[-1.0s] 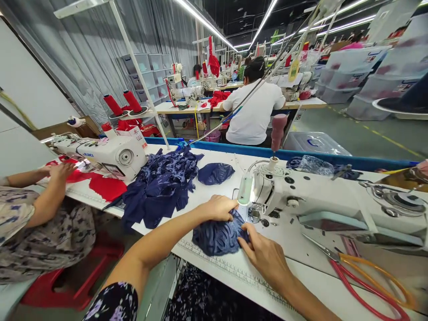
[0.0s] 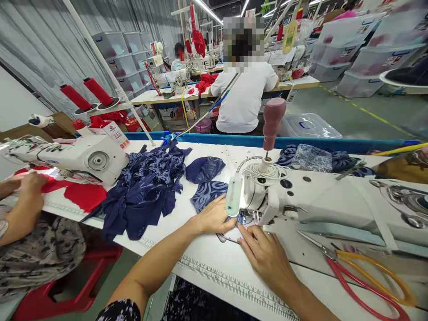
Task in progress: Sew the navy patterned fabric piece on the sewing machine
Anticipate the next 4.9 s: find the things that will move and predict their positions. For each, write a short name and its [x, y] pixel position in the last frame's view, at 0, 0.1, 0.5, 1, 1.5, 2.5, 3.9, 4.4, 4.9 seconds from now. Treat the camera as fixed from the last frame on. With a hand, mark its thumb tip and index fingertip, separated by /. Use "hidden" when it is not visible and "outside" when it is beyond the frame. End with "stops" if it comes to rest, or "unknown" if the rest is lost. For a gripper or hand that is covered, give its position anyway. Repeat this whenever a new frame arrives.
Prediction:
left hand: [236, 219]/[237, 215] [236, 219]/[236, 214] [236, 218]/[238, 211] [222, 234]/[233, 231] [219, 238]/[231, 237] [233, 217]/[234, 222] [236, 216]/[236, 221] stops
right hand: [244, 238]/[239, 222] [243, 238]/[239, 222] [243, 239]/[239, 224] [293, 229]/[287, 229] [271, 229]/[270, 235] [260, 235]/[241, 226] [258, 239]/[247, 238] [255, 238]/[240, 233] [256, 237]/[243, 230]

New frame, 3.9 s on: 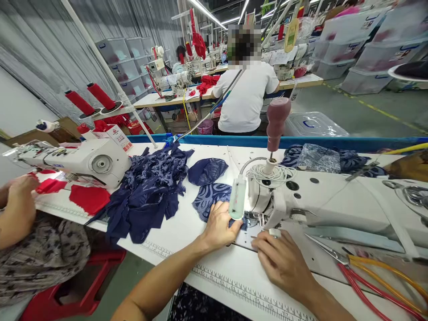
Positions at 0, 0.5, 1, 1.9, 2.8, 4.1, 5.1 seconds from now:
left hand: [240, 220]/[240, 224] [241, 222]/[239, 225] [242, 222]/[240, 226] [236, 228]/[242, 228] [231, 227]/[240, 228] [237, 229]/[242, 227] [235, 219]/[240, 221]
right hand: [264, 243]/[251, 242] [260, 242]/[245, 237] [261, 242]/[248, 234] [261, 236]/[247, 225] [261, 236]/[247, 226] unknown

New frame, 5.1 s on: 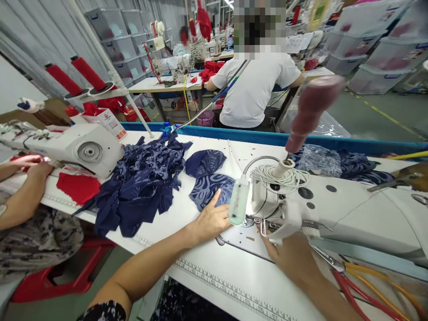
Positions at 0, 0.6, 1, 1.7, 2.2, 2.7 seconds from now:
right hand: [262, 230]/[259, 226] [266, 238]/[262, 235] [270, 237]/[267, 234] [276, 233]/[267, 226] [274, 234]/[268, 234] [276, 234]/[270, 235]

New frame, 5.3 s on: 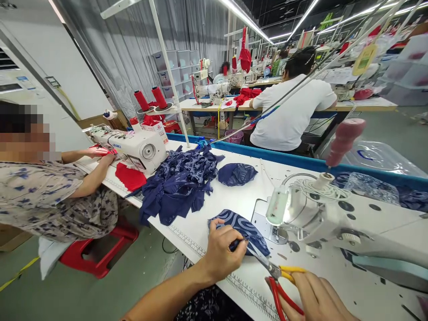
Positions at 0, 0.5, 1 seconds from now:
navy patterned fabric piece: [239, 229] [235, 228] [238, 238]
left hand: [243, 238]/[241, 243] [238, 237]/[242, 236] [242, 251]/[245, 253]

